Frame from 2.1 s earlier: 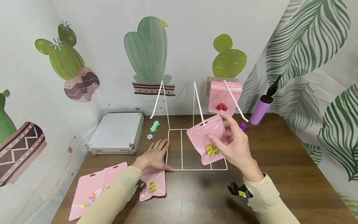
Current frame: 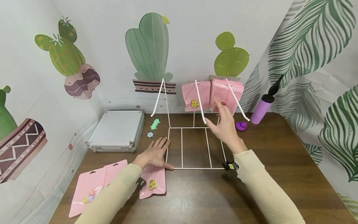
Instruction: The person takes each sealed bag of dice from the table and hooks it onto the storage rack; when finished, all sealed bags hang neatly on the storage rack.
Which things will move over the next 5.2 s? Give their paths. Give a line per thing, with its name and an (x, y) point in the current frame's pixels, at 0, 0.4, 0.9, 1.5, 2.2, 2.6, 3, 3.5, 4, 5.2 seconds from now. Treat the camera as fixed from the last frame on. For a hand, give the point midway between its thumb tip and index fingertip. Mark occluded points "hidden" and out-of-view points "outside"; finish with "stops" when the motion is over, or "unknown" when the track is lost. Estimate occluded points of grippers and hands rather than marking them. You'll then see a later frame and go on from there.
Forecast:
pink bag with yellow dice: (153, 181) (153, 181) (153, 181) (153, 181) (153, 181) (153, 181) (153, 181) (155, 177) (156, 177) (162, 171)
right hand: (211, 110) (212, 131) (220, 150) (220, 155) (221, 154) unknown

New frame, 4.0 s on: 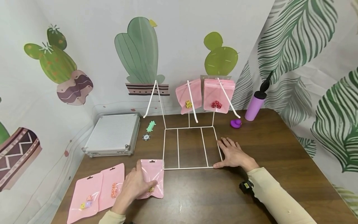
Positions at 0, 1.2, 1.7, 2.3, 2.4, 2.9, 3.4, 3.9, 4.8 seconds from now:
pink bag with yellow dice: (151, 179) (156, 172) (169, 166) (184, 157) (186, 155) (192, 146) (192, 141) (192, 128) (191, 98)
left hand: (146, 171) (152, 165) (165, 158) (180, 151) (182, 149) (186, 140) (188, 134) (187, 122) (185, 98)

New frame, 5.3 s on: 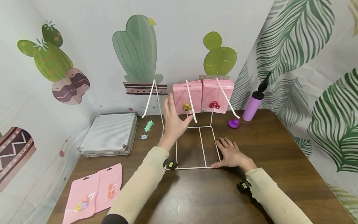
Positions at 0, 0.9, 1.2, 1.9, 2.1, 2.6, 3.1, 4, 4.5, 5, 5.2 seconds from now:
pink bag with orange dice: (109, 187) (109, 187) (109, 187) (109, 187) (109, 187) (109, 187) (108, 184) (113, 185) stops
left hand: (183, 105) (172, 130) (165, 140) (140, 156) (134, 159) (123, 166) (113, 175) (111, 179) (108, 179) (107, 178) (107, 176)

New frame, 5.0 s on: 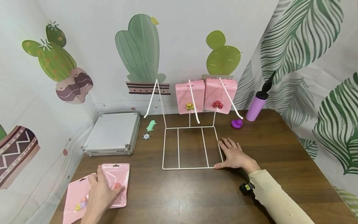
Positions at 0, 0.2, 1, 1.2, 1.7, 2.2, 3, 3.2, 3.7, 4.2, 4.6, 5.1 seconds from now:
pink bag with orange dice: (115, 185) (115, 183) (120, 172) (123, 170) (130, 163) (139, 156) (146, 142) (146, 139) (146, 137) (153, 114) (157, 97) (157, 97)
left hand: (110, 178) (110, 175) (116, 164) (118, 161) (126, 155) (136, 148) (142, 135) (143, 131) (143, 129) (149, 106) (154, 90) (154, 93)

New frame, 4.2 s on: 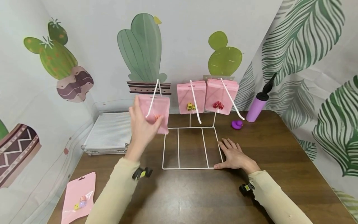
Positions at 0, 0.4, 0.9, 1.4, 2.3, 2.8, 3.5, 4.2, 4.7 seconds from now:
pink bag with orange dice: (154, 114) (158, 97) stops
left hand: (150, 106) (155, 90) (155, 93) (151, 99) (119, 129) (97, 159) (87, 186) (81, 189) (79, 187)

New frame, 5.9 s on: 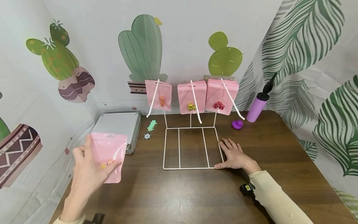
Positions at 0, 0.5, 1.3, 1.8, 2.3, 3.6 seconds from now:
pink bag with multicolored dice: (108, 157) (129, 144) (139, 137) (143, 135) (146, 134) (159, 97)
left hand: (104, 148) (125, 136) (139, 132) (141, 129) (144, 129) (155, 94)

